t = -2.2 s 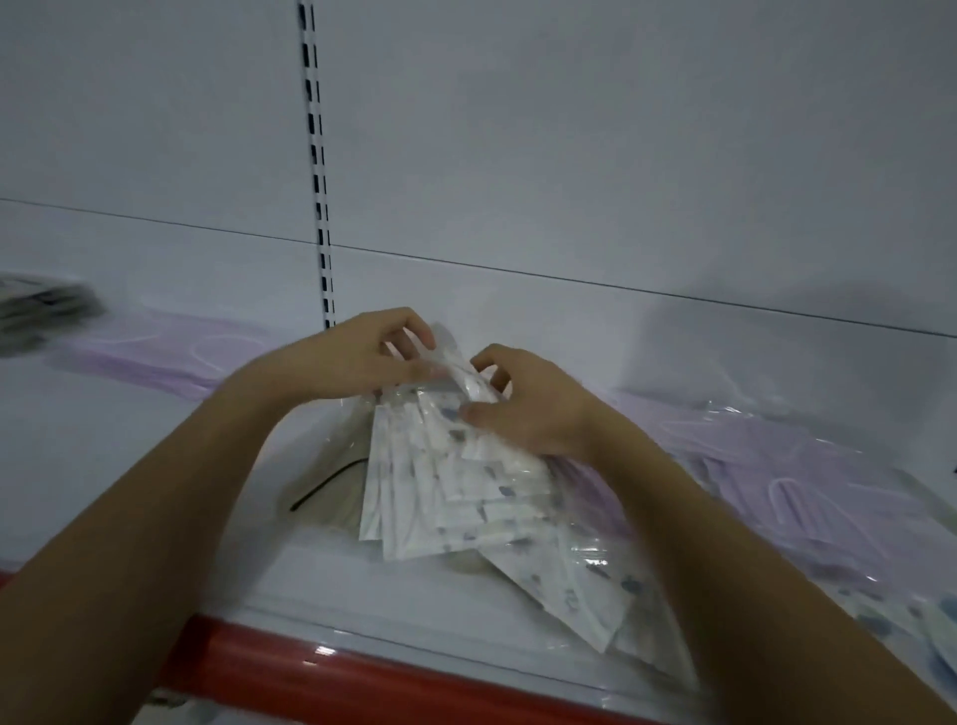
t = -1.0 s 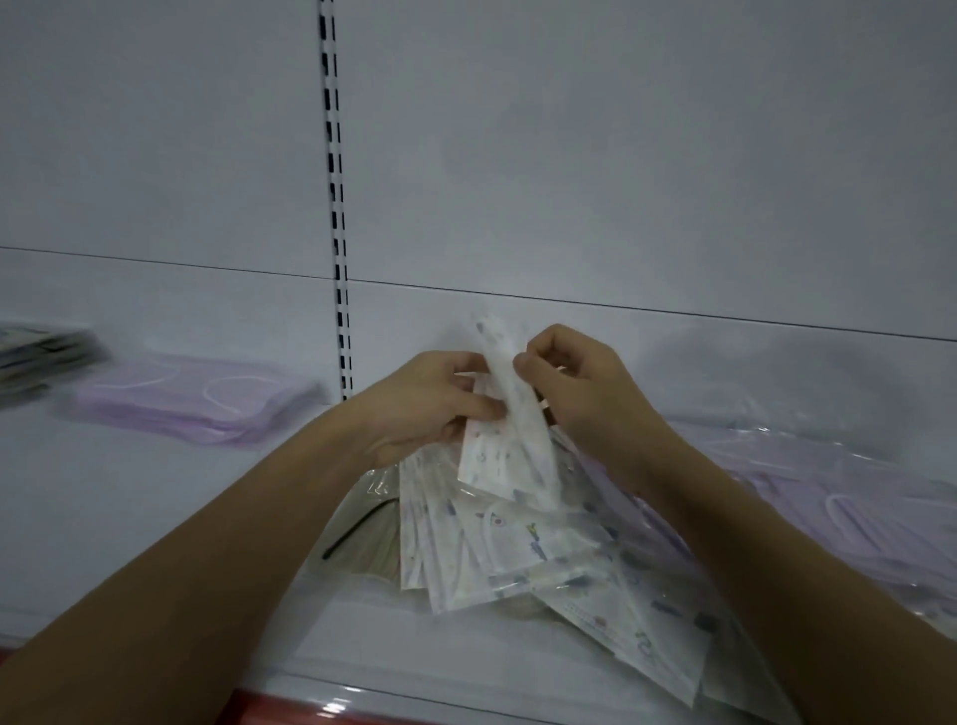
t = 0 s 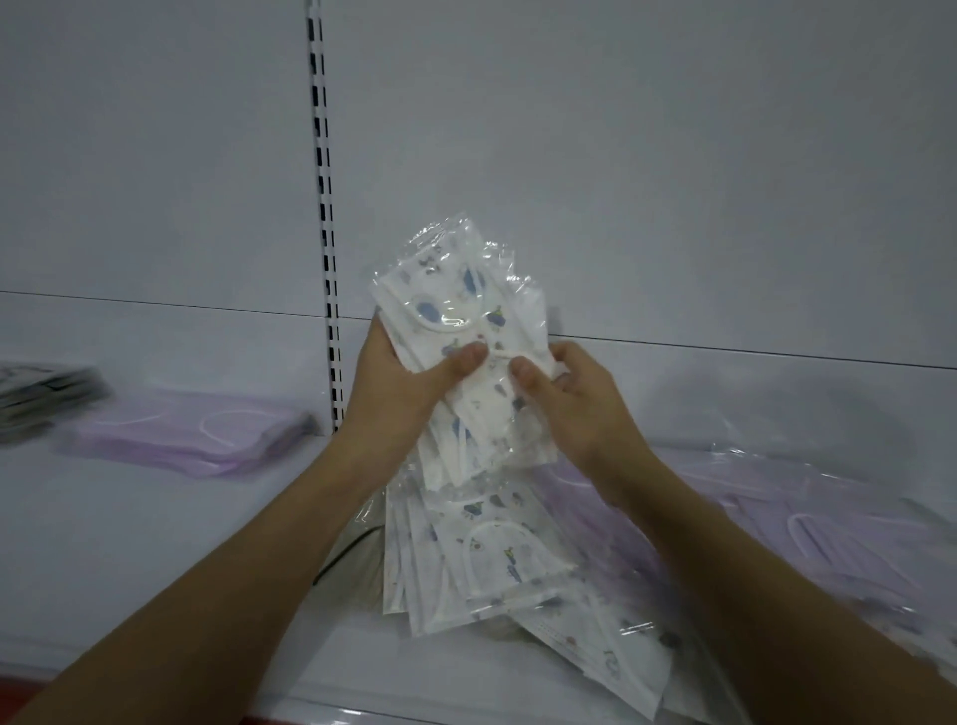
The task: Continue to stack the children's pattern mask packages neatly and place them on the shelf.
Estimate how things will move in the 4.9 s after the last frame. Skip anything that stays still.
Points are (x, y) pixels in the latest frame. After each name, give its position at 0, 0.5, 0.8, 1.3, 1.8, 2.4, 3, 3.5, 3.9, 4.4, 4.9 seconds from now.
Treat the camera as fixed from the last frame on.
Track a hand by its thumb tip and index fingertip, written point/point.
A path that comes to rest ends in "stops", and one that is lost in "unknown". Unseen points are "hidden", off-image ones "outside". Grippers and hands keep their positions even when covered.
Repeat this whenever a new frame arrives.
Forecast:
stack of white children's pattern mask packages: (467, 351) (473, 358) (491, 399) (488, 402) (382, 339) (450, 384) (378, 353) (384, 371) (372, 371) (387, 397) (362, 366)
left hand: (481, 353)/(444, 306) (513, 370)/(464, 304) (520, 403)/(468, 323) (501, 413)/(467, 341) (384, 338)/(332, 257) (465, 362)/(470, 352) (367, 342)/(383, 324) (377, 365)/(378, 325) (356, 369)/(385, 350) (405, 404)/(399, 372) (340, 344)/(358, 300)
right hand: (514, 363)/(519, 364) (518, 362)/(527, 345) (527, 334)/(516, 338) (527, 328)/(509, 344) (472, 507)/(480, 485) (510, 369)/(515, 359) (498, 441)/(520, 383) (439, 332)/(455, 334) (457, 486)/(462, 473) (436, 365)/(438, 354) (433, 487)/(432, 438)

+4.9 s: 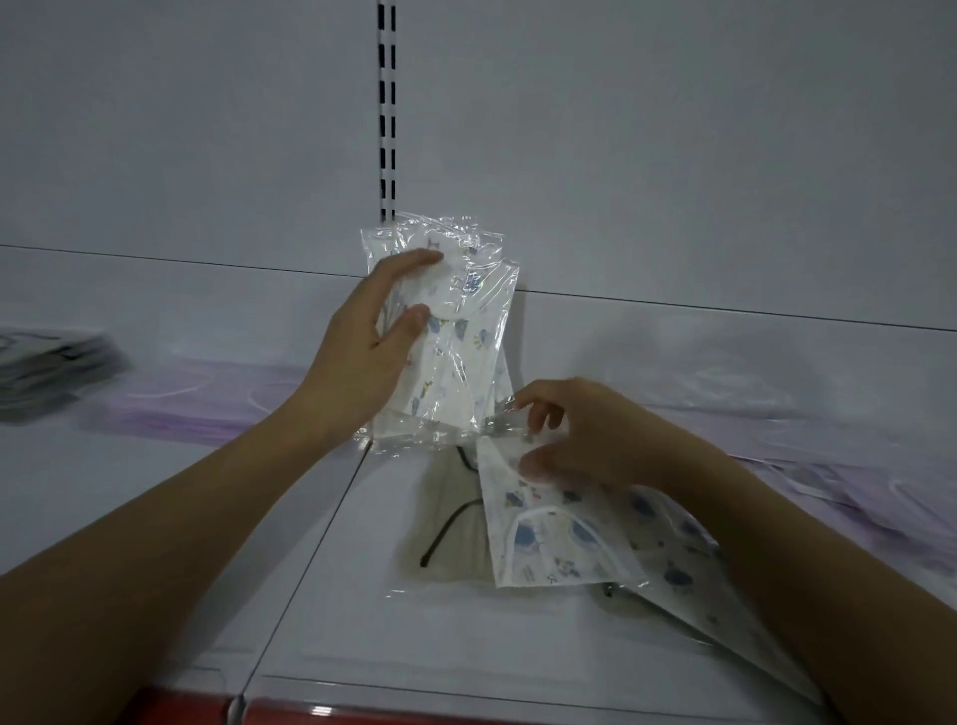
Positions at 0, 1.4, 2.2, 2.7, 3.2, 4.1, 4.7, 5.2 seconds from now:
stack of white children's pattern mask packages: (443, 332) (484, 403) (479, 383) (412, 323) (389, 358) outside outside outside
left hand: (418, 308)/(442, 258) (511, 367)/(457, 260) (500, 383)/(447, 265) (441, 295)/(344, 235) (343, 336)/(344, 321) outside outside outside
right hand: (512, 461)/(502, 410) (502, 344)/(547, 264) (476, 437)/(478, 356) (470, 372)/(477, 353) (487, 365)/(493, 334) outside outside outside

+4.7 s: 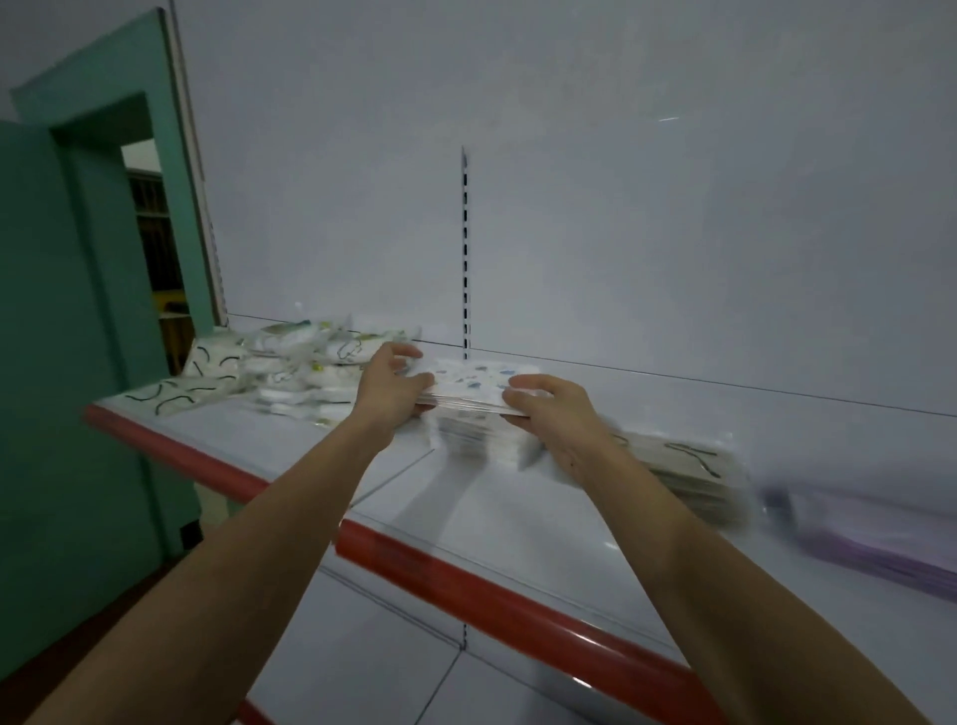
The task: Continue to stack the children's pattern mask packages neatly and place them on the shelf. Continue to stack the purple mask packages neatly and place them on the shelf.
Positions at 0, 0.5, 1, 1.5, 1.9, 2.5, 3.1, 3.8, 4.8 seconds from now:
stack of white children's pattern mask packages: (476, 384) (491, 404) (503, 413) (509, 410) (486, 403) (486, 403) hidden hidden hidden
left hand: (428, 379)/(420, 360) (449, 393)/(449, 387) (459, 425)/(480, 391) (469, 408)/(483, 381) (517, 384)/(518, 384) outside outside outside outside
right hand: (503, 396)/(507, 389) (486, 403)/(503, 399) (473, 418)/(486, 397) (493, 389)/(498, 391) (533, 392)/(545, 420) outside unknown

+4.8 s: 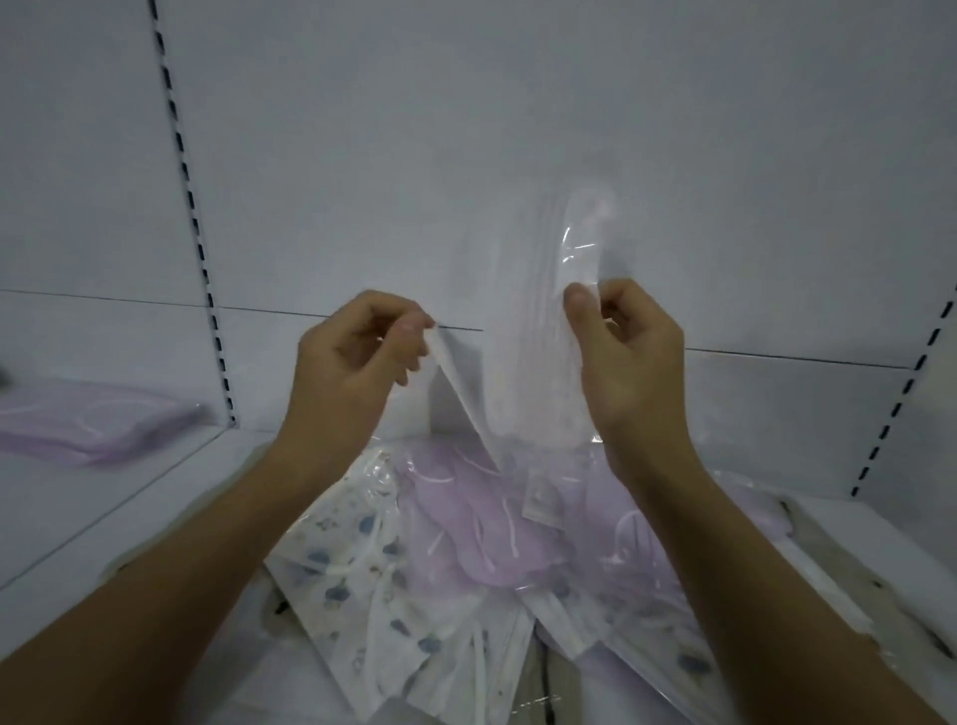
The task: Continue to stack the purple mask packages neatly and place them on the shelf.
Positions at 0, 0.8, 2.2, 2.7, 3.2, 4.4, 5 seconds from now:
stack of purple mask packages: (541, 321) (369, 339) (407, 355) (378, 342) (375, 345) (458, 375) (389, 335)
left hand: (418, 318)/(428, 312) (347, 318)/(354, 311) (404, 312)/(423, 341) (358, 326)/(372, 317) (354, 333)/(366, 309) (465, 375)/(445, 309) (394, 332)/(359, 281)
right hand: (576, 283)/(577, 325) (480, 493)/(482, 495) (508, 346)/(505, 345) (480, 485)/(483, 490) (445, 495)/(484, 487) (478, 365)/(487, 327) (439, 492)/(472, 507)

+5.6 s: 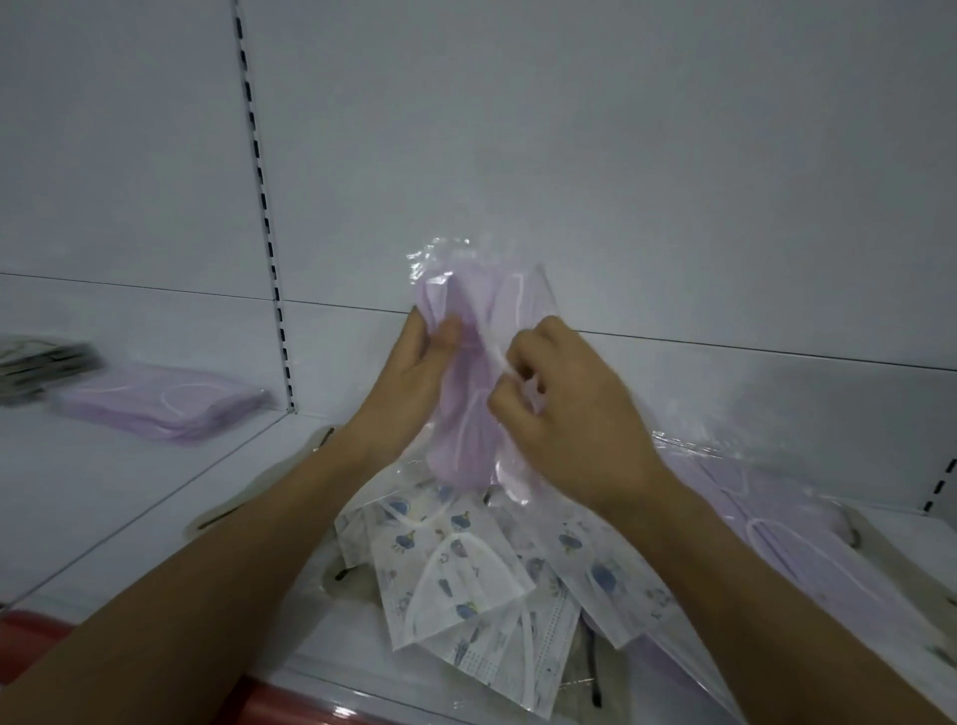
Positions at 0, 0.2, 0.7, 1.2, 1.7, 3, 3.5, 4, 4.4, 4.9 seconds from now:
stack of purple mask packages: (478, 366) (494, 369) (526, 326) (508, 375) (495, 329) (652, 379) (613, 356) (550, 322) (617, 343) (533, 300)
left hand: (462, 316)/(475, 302) (501, 347)/(494, 350) (493, 307)/(475, 279) (522, 372)/(473, 324) (522, 323)/(450, 280) (660, 326)/(652, 359) (596, 358)/(617, 316) (543, 323)/(576, 309) (623, 355)/(608, 310) (526, 315)/(528, 259)
right hand: (504, 375)/(524, 393) (470, 404)/(475, 415) (523, 335)/(550, 274) (539, 315)/(516, 319) (690, 204)/(688, 204) (721, 345)/(697, 325) (677, 474)/(696, 428) (766, 364)/(760, 336) (749, 335)/(736, 305) (691, 441)/(716, 416)

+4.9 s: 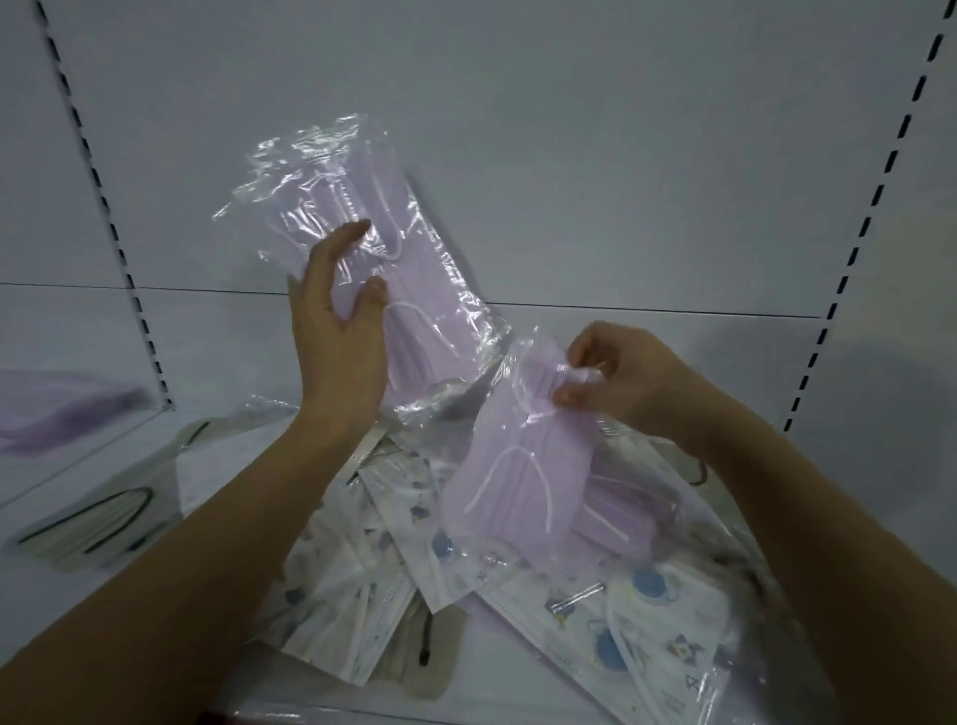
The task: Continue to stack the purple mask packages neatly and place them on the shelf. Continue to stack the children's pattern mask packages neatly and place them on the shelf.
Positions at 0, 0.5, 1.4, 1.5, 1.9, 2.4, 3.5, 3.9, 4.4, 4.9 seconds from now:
stack of purple mask packages: (381, 269) (518, 341) (402, 241) (379, 253) (347, 280) (136, 294) outside outside outside outside
left hand: (376, 285)/(368, 226) (532, 367)/(508, 264) (402, 218)/(350, 206) (371, 226)/(327, 228) (232, 253)/(188, 238) (34, 278)/outside outside outside outside (186, 361)/(197, 355)
right hand: (555, 401)/(574, 375) (540, 311)/(605, 209) (524, 259)/(511, 284) (467, 295)/(468, 292) (420, 289)/(417, 279) (204, 264)/(283, 222) outside/(22, 344) outside/(13, 370) outside/(12, 303) (217, 314)/(222, 338)

